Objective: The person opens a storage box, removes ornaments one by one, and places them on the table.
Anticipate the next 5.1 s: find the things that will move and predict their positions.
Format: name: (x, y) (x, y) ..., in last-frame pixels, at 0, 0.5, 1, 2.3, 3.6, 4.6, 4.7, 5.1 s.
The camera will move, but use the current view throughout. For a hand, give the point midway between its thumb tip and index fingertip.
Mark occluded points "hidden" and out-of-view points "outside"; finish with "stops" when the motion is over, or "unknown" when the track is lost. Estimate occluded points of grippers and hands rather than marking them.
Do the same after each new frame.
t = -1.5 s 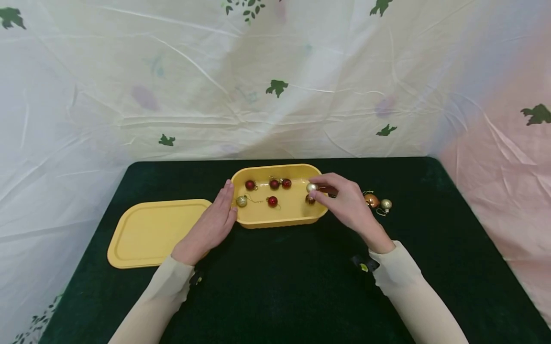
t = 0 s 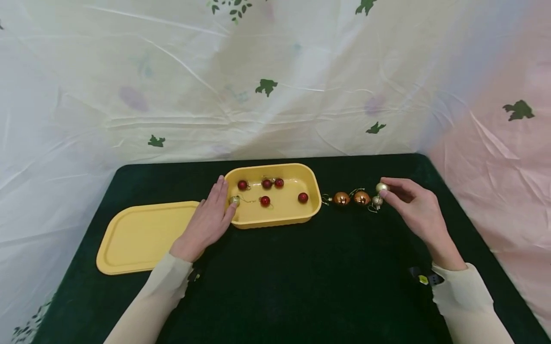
small pale gold ball ornament: (381, 188) (392, 193) (392, 195) (389, 200) stops
right hand: (381, 187) (393, 189) (392, 191) (387, 195) (365, 185) (294, 193) (289, 192) (273, 191)

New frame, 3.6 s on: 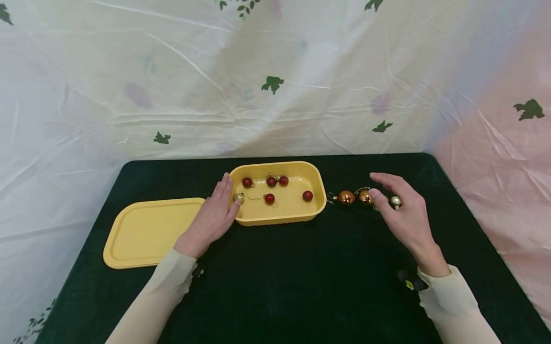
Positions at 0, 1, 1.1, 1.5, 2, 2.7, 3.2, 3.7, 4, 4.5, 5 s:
small shiny red ball ornament: (269, 199) (269, 199) (269, 199) (269, 199) (269, 199) (269, 199) (269, 199) (270, 197) (273, 191) (282, 186) (297, 190)
right hand: (371, 184) (299, 191) (294, 190) (278, 188) (270, 189) (266, 195) (265, 196) (267, 196) (271, 190) (281, 185) (295, 189)

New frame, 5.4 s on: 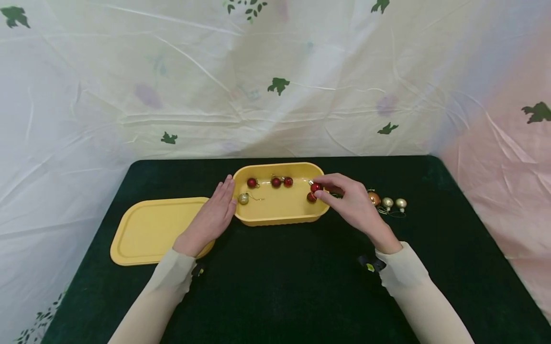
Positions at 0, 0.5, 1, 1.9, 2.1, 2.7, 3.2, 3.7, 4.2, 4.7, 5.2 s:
small shiny red ball ornament: (316, 188) (342, 187) (374, 189) (408, 196) (413, 198) (415, 202) stops
right hand: (315, 187) (343, 186) (374, 187) (408, 195) (412, 196) (415, 199) (414, 201) (413, 201) (416, 198) (399, 190) (345, 195)

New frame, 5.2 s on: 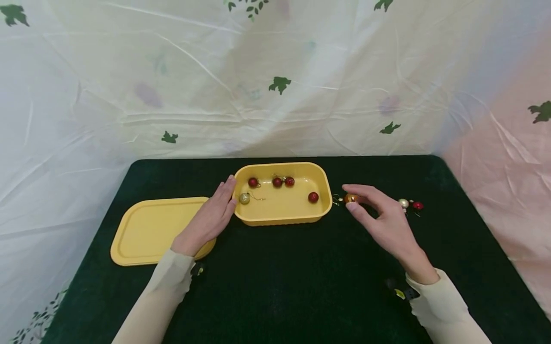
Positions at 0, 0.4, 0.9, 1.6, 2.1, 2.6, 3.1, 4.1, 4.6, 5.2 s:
glittery gold ball ornament: (244, 198) (244, 198) (244, 198) (244, 198) (244, 198) (244, 198) (247, 200) (253, 190) (272, 186) (296, 188)
right hand: (347, 195) (305, 194) (272, 190) (250, 191) (245, 194) (244, 197) (244, 201) (251, 189) (269, 186) (294, 187)

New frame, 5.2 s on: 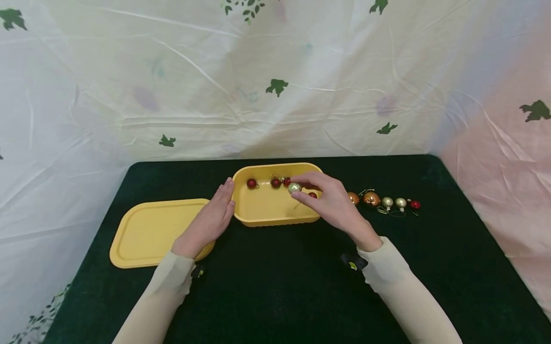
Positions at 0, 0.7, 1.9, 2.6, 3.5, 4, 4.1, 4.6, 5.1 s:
glittery gold ball ornament: (294, 189) (338, 189) (397, 187) (418, 192) (433, 198) (430, 200) (428, 200) (427, 204) (426, 205)
right hand: (292, 188) (338, 186) (396, 184) (419, 187) (433, 195) (429, 196) (428, 197) stops

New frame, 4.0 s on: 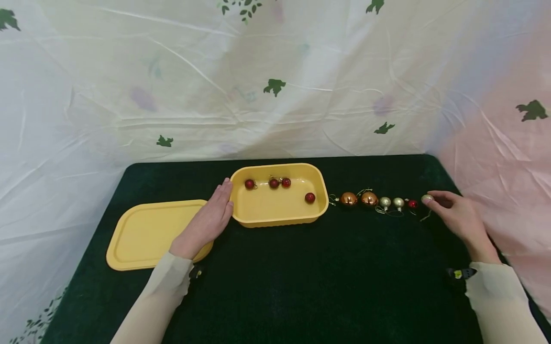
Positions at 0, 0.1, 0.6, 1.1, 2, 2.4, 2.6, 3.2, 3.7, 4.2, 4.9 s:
right hand: (427, 195) (425, 197) (425, 200) (425, 201) (362, 184) (320, 184) (306, 185) (286, 180) (280, 184) (283, 187) (286, 183)

